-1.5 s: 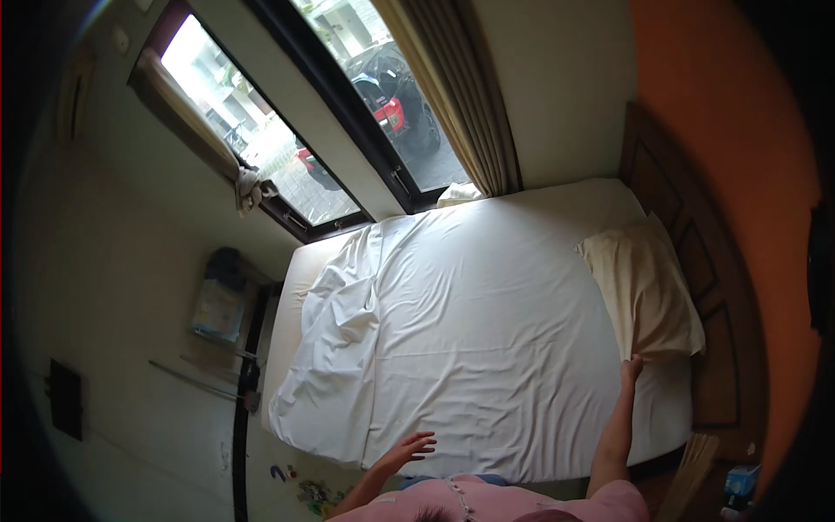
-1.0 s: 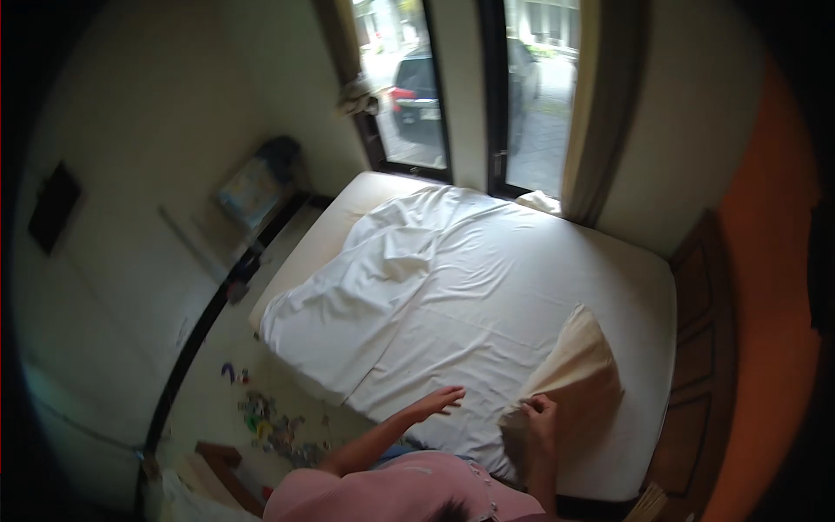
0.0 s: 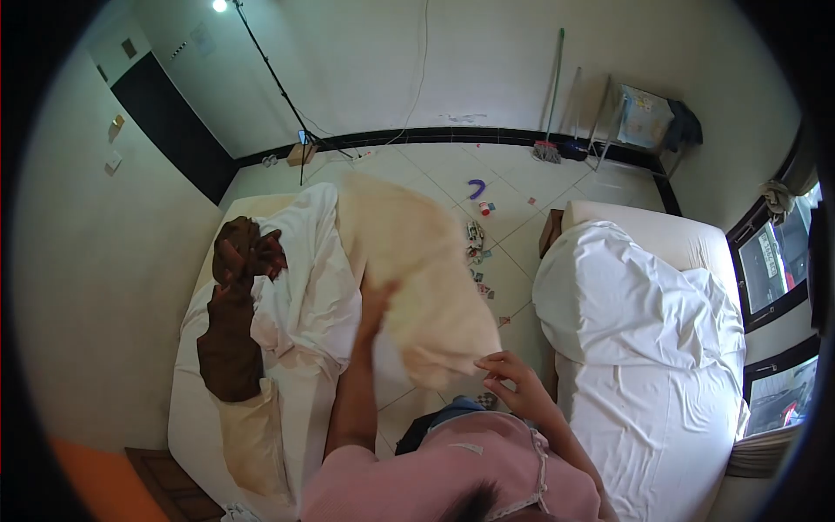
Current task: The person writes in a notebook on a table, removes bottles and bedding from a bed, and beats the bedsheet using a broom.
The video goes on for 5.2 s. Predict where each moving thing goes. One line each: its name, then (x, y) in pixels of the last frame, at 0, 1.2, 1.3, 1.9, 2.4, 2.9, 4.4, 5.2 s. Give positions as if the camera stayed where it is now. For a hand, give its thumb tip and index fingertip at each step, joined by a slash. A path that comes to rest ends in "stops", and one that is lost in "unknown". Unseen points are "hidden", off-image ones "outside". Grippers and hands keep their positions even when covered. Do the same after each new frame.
left hand: (392, 283)/(392, 277) (487, 290)/(483, 278) (522, 293)/(518, 282) (603, 274)/(602, 267) (583, 217)/(582, 216) (596, 192)/(597, 195) unknown
right hand: (491, 382)/(481, 363) (550, 401)/(550, 398) (569, 401)/(567, 399) (626, 359)/(621, 361) (603, 250)/(601, 253) (584, 272)/(583, 279) outside outside

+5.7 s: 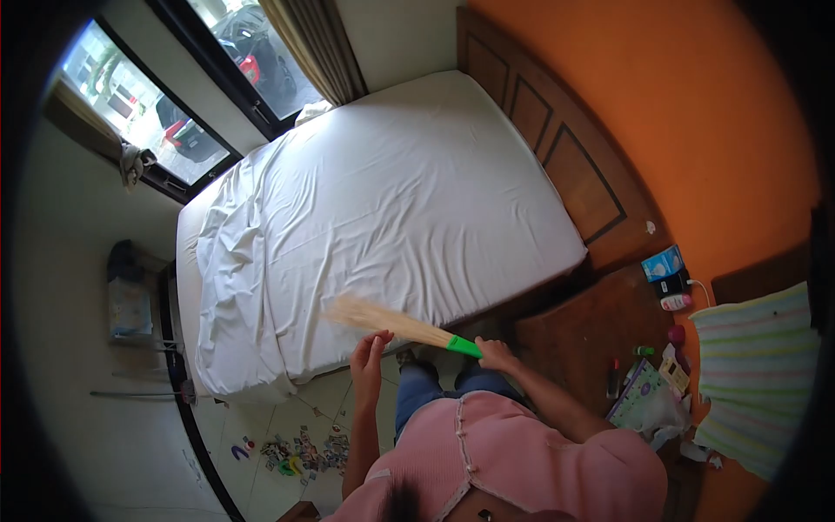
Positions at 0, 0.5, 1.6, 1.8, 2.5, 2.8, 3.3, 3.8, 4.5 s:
stick broom with green handle: (411, 330) (415, 330) (424, 245) (314, 340) (305, 292) (443, 137) (399, 141) (328, 201) (320, 177)
left hand: (381, 342)/(389, 338) (312, 321)/(321, 317) (215, 342)/(221, 336) (219, 330)/(225, 323) (242, 303)/(249, 297) (259, 304)/(265, 301) (277, 272)/(284, 268) (276, 236)/(283, 234) (260, 257)/(265, 255)
right hand: (483, 361)/(484, 347) (481, 384)/(482, 373) (421, 303)/(424, 304) (383, 338)/(381, 329) (381, 285)/(376, 276) (446, 200)/(452, 196) (437, 190)/(444, 184) (399, 202)/(394, 193) (381, 181)/(379, 175)

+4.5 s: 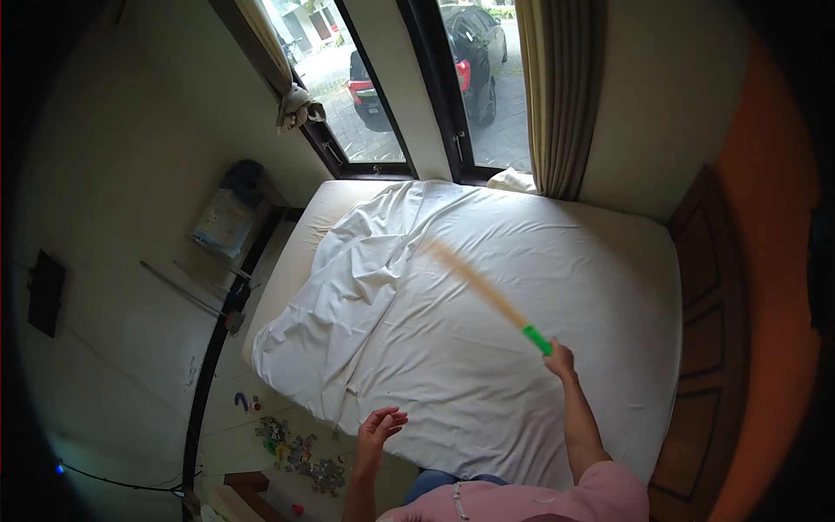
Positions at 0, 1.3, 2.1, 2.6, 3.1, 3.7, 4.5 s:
stick broom with green handle: (493, 298) (433, 373) (452, 398) (493, 413) (562, 431) (524, 470) (459, 492)
left hand: (390, 417)/(396, 410) (368, 425)/(374, 416) (380, 463)/(386, 452) (401, 473)/(408, 463) (385, 476)/(394, 466) (319, 464)/(330, 458) (310, 477)/(322, 473)
right hand: (548, 352)/(551, 343) (494, 414)/(495, 410) (524, 444)/(524, 436) (522, 479)/(525, 471) (537, 495)/(542, 491) outside outside

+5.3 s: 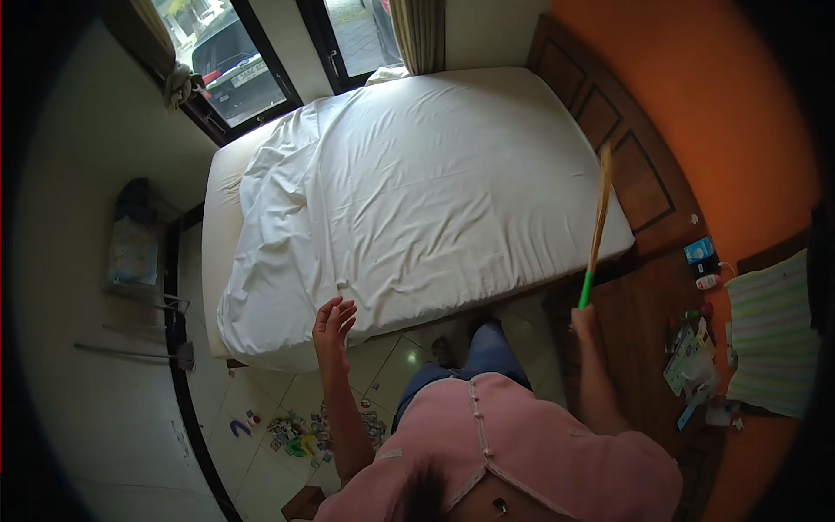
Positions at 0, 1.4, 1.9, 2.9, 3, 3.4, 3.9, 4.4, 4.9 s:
stick broom with green handle: (596, 232) (490, 205) (490, 113) (547, 86) (511, 119) (441, 106) (395, 144) (506, 145) (521, 121)
left hand: (335, 308)/(340, 299) (299, 351)/(300, 341) (308, 302)/(308, 293) (347, 233)/(347, 230) (341, 222)/(340, 220) (351, 204)/(351, 202) (348, 189)/(348, 190) (364, 192)/(365, 192) (391, 210)/(388, 205)
right hand: (573, 312)/(576, 310) (482, 271)/(487, 269) (528, 189)/(529, 187) (517, 123)/(525, 127) (487, 159)/(496, 160) (494, 147)/(495, 145) (459, 161)/(456, 158) (515, 194)/(517, 195) (539, 185)/(540, 185)

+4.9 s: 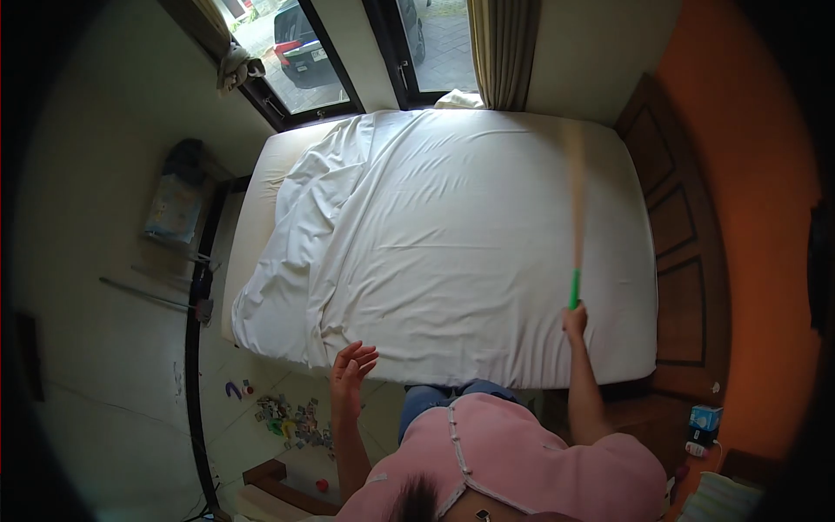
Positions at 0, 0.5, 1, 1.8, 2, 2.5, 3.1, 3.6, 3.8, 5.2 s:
stick broom with green handle: (578, 224) (460, 354) (433, 409) (453, 422) (566, 426) (402, 370) (379, 397) (352, 408) (386, 379) (484, 315)
left hand: (356, 359)/(362, 342) (335, 398)/(344, 375) (283, 463)/(294, 443) (285, 492)/(294, 477) (273, 497)/(280, 480) (256, 495)/(260, 480) (264, 494)/(268, 479) (272, 491)/(276, 476) (273, 484)/(278, 469) (386, 355)/(396, 338)
right hand: (568, 309)/(570, 308) (535, 412)/(538, 405) (474, 480)/(477, 474) (492, 499)/(493, 494) (506, 473)/(507, 474) (460, 446)/(463, 439) (451, 455)/(451, 446) (426, 444)/(426, 435) (461, 437)/(462, 427) (548, 375)/(550, 365)

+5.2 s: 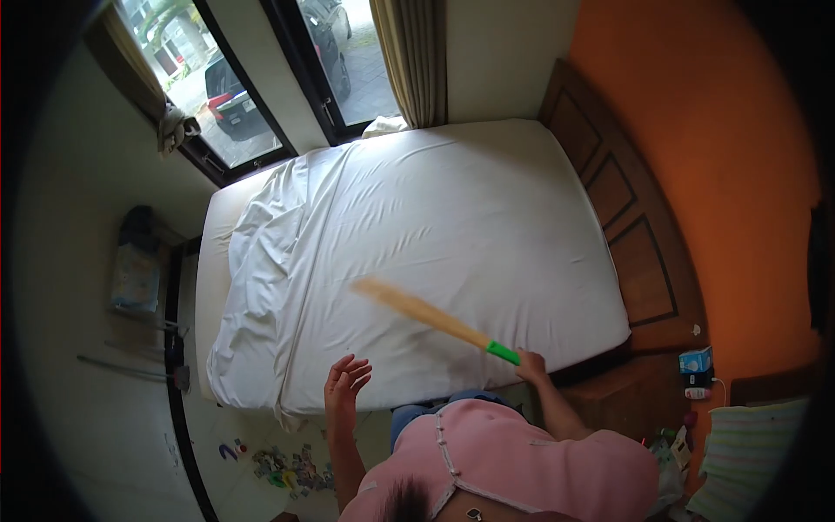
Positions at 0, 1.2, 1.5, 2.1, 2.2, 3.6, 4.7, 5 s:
stick broom with green handle: (441, 324) (475, 170) (373, 172) (351, 277) (384, 220) (462, 273) (381, 425) (518, 380)
left hand: (345, 372)/(352, 356) (267, 366)/(268, 355) (276, 357)/(279, 346) (285, 322)/(289, 311) (289, 317)/(293, 306) (383, 370)/(373, 354) (309, 466)/(304, 478) (316, 482)/(307, 490)
right hand: (518, 365)/(518, 355) (472, 211)/(475, 211) (437, 198)/(435, 192) (432, 277)/(428, 271) (450, 256)/(449, 249) (524, 339)/(526, 334) (460, 461)/(459, 453) (500, 457)/(507, 452)

